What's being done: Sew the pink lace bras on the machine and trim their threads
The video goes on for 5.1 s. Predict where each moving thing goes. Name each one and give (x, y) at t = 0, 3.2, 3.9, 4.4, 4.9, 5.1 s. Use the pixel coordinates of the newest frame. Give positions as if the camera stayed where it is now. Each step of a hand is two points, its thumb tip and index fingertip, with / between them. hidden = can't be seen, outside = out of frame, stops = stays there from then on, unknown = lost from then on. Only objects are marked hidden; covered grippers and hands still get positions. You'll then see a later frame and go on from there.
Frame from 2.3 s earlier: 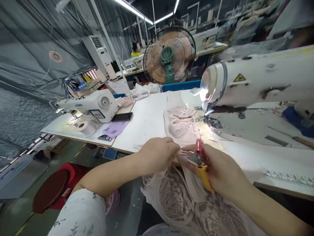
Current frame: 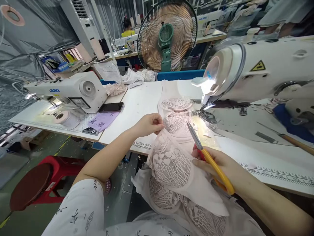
pink lace bra: (177, 167) (176, 134) (175, 134) (176, 134) (177, 131) (178, 131)
scissors with red and yellow handles: (204, 152) hidden hidden hidden (254, 148) (255, 149)
left hand: (164, 127)/(161, 127) (167, 147)/(170, 147) (170, 149)/(172, 148) (169, 149)/(172, 149) (168, 146)/(173, 147) (168, 145)/(173, 147)

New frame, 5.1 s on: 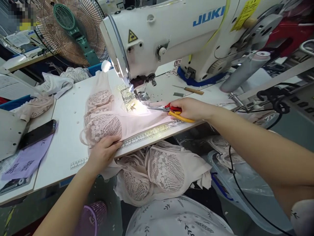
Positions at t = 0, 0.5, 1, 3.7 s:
scissors with red and yellow handles: (173, 111) (177, 113) (173, 119) (188, 112)
right hand: (170, 117)/(175, 115) (174, 116)/(179, 115) (172, 127)/(172, 119) (179, 116)/(186, 116)

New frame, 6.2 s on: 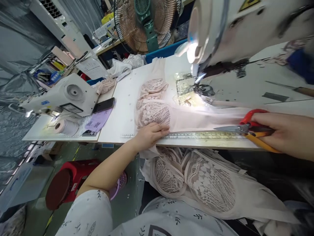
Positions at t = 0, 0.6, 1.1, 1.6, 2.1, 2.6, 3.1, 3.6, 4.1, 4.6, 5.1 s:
pink lace bra: (169, 118) (170, 112) (172, 114) (172, 112) (169, 115) (168, 115) (169, 114) (169, 114) (170, 113) (169, 113) (166, 117)
scissors with red and yellow handles: (250, 130) (269, 111) (250, 113) (312, 99) (313, 107) stops
left hand: (161, 134)/(169, 133) (164, 134)/(171, 132) (169, 133)/(177, 130) (169, 135)/(181, 130) (168, 137)/(178, 131) (168, 137)/(177, 131) (166, 136)/(179, 129) (167, 136)/(175, 129) (167, 130)/(168, 129) (164, 132)/(171, 128) (159, 126)/(162, 123)
right hand: (237, 130)/(245, 130) (252, 117)/(266, 117) (251, 120)/(254, 117) (304, 106)/outside (245, 128)/(235, 132) (258, 129)/(244, 130) (257, 127)/(244, 131) (254, 130)/(244, 132) (263, 124)/(255, 126) (259, 127)/(249, 128) (230, 129)/(233, 126)

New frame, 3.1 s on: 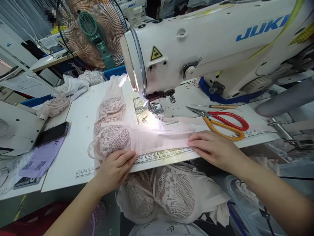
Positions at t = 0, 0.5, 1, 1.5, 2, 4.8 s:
pink lace bra: (129, 140) (129, 140) (129, 140) (128, 140) (123, 148) outside
left hand: (130, 165)/(140, 155) (130, 165)/(136, 156) (129, 158)/(131, 155) (127, 161)/(133, 154) (118, 157)/(123, 151) outside/(90, 217)
right hand: (194, 144)/(188, 147) (193, 147)/(188, 148) (195, 143)/(192, 145) (194, 145)/(190, 145) (174, 157)/(175, 153) outside/(169, 229)

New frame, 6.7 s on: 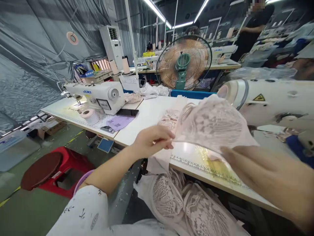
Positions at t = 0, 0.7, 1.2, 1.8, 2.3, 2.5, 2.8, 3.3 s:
pink lace bra: (209, 126) (190, 159) (188, 160) (201, 204) (200, 172) (205, 175) (196, 183) (201, 187)
scissors with red and yellow handles: (310, 185) (310, 185) (310, 185) (310, 185) (310, 185) (310, 185) (310, 185) (305, 167)
left hand: (172, 143)/(170, 145) (174, 172)/(172, 179) (172, 177)/(170, 185) (166, 181)/(163, 185) outside/(239, 232) (224, 217)/(230, 218) (192, 162)/(194, 151) (192, 163)/(195, 153)

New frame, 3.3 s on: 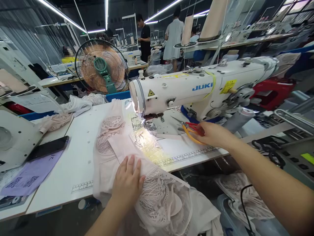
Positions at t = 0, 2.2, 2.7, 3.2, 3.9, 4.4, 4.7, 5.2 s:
pink lace bra: (155, 193) (159, 194) (159, 192) (160, 198) (159, 196) (150, 189) (149, 187) (150, 192)
scissors with red and yellow handles: (191, 130) (171, 122) stops
small grey rectangular card: hidden hidden (186, 128) (186, 130) (153, 164) (130, 153) (129, 153) hidden
left hand: (141, 173)/(140, 160) (145, 173)/(139, 152) (145, 173)/(138, 152) (147, 180)/(137, 159) (134, 170)/(132, 158) (135, 173)/(132, 160) (135, 172)/(132, 161) (135, 172)/(132, 158)

